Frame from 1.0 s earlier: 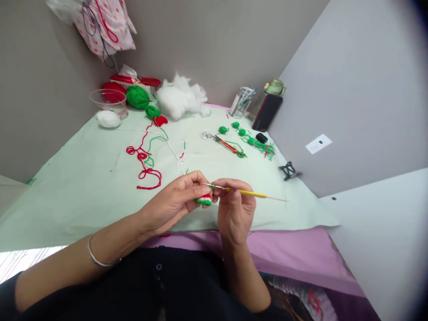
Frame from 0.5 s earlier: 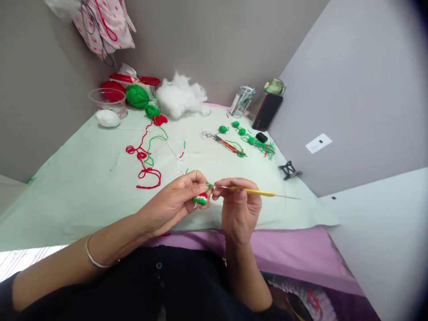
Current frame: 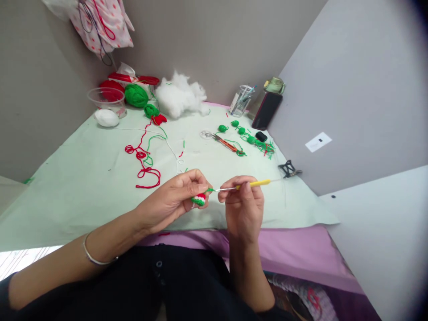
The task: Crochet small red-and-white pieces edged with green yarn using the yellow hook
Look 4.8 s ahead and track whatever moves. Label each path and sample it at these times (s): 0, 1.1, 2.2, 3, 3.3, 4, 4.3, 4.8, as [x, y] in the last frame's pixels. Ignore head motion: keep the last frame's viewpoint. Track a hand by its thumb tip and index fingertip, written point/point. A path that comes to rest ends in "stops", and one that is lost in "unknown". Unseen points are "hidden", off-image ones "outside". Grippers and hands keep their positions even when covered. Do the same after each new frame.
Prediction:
yellow crochet hook: [253, 184] [251, 212] [244, 203] [216, 145] [215, 141] [211, 143] [221, 139] [223, 133]
red, white and green crocheted piece: [200, 198] [202, 196] [204, 200] [194, 157] [190, 158] [188, 160] [183, 163] [192, 152]
left hand: [211, 183]/[203, 192] [211, 179]/[205, 186] [217, 181]/[208, 188] [206, 148]/[205, 148] [200, 151]/[198, 156] [195, 158]/[193, 163] [194, 155]/[190, 163] [195, 148]/[194, 155]
right hand: [244, 181]/[234, 184] [224, 194]/[217, 188] [222, 191]/[214, 188] [204, 152]/[208, 158] [202, 146]/[203, 156] [196, 150]/[200, 159] [206, 143]/[208, 153] [210, 136]/[207, 142]

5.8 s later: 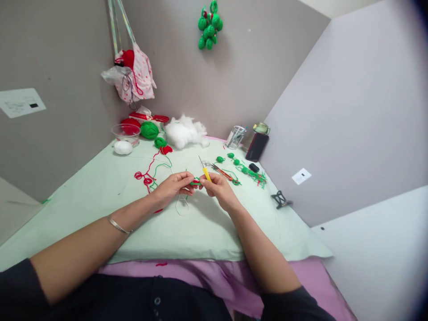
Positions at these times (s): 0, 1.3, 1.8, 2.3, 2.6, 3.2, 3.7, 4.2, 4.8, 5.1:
yellow crochet hook: [207, 176] [202, 208] stops
orange thread snips: [224, 173] [206, 173] [201, 181] [206, 179] hidden hidden hidden hidden hidden hidden
left hand: [198, 177]/[194, 184] [192, 175]/[191, 177] [194, 176]/[191, 180] [196, 177]/[192, 180] [196, 177]/[193, 180] [197, 184]/[194, 175] [196, 183]/[193, 178] [198, 183]/[195, 180] [198, 187]/[194, 181] [197, 183]/[192, 184]
right hand: [199, 179]/[198, 183] [206, 174]/[202, 178] [201, 180]/[201, 188] [206, 173]/[205, 166] [196, 184]/[197, 185] [196, 184]/[199, 180] [194, 185]/[197, 183] [196, 180]/[199, 181] [195, 180]/[197, 184] [193, 183]/[195, 185]

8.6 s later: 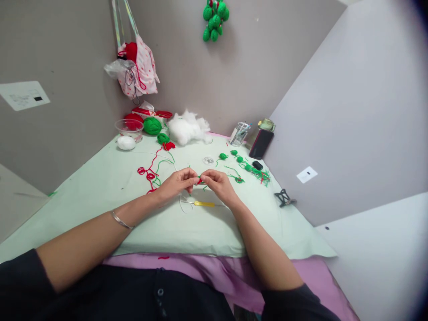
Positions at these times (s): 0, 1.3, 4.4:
red, white and green crocheted piece: [199, 179] [197, 178] [193, 166]
left hand: [202, 179]/[197, 181] [200, 176]/[195, 180] [196, 147]/[209, 161]
right hand: [199, 175]/[201, 182] [198, 177]/[200, 183] [193, 166]/[188, 167]

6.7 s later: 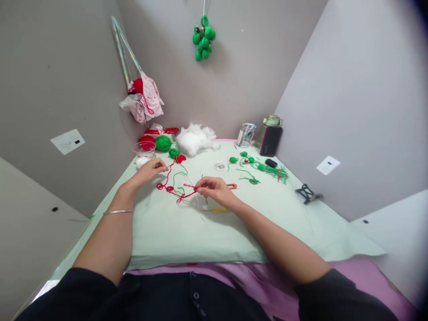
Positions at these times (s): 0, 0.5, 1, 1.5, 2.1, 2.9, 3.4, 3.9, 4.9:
red yarn strand: [175, 191] [177, 190] [189, 187] [191, 190] [187, 191] [179, 159] [188, 181] [201, 183] [199, 172]
white yarn strand: [199, 203] [199, 203] [199, 203] [197, 202] [197, 200] [220, 193] stops
left hand: [170, 165]/[167, 167] [175, 155]/[171, 157] [199, 177]/[195, 181] [203, 180]/[199, 183] [202, 176]/[203, 180] [162, 155]/[164, 153] [183, 163]/[183, 157] [206, 186]/[204, 188] [199, 171]/[200, 174]
right hand: [195, 190]/[196, 190] [205, 177]/[207, 178] [202, 179]/[202, 176] [212, 169]/[213, 173] [202, 183]/[200, 182] [223, 162]/[223, 167] [209, 173]/[211, 174] [214, 168]/[214, 166] [209, 173]/[212, 173]

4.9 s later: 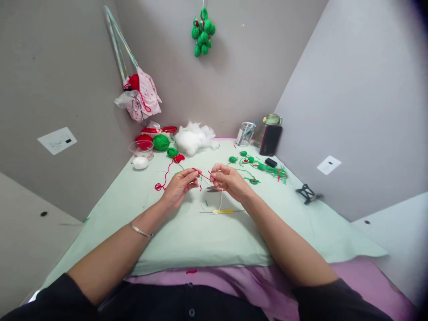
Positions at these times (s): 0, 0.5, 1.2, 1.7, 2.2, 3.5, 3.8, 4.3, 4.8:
yellow crochet hook: [223, 211] [223, 211] [223, 211] [223, 211] [220, 211] [251, 198] [250, 204] [258, 216] [260, 233]
red yarn strand: [199, 173] [201, 177] [205, 176] [188, 167] [192, 183] [210, 208] stops
white yarn strand: [221, 198] [221, 199] [223, 196] [224, 192] [208, 185] stops
left hand: [199, 171]/[200, 175] [205, 176]/[204, 181] [207, 181]/[207, 182] [189, 166]/[189, 167] [192, 182]/[191, 184] [215, 206]/[212, 210] [214, 208]/[212, 212] [214, 210]/[212, 213] [216, 211]/[213, 214]
right hand: [210, 174]/[213, 174] [202, 185]/[203, 188] [204, 176]/[206, 180] [226, 183]/[225, 186] [232, 209]/[228, 211] [242, 203]/[239, 199] [237, 208]/[238, 207] [238, 218]/[237, 221] [238, 227]/[232, 238]

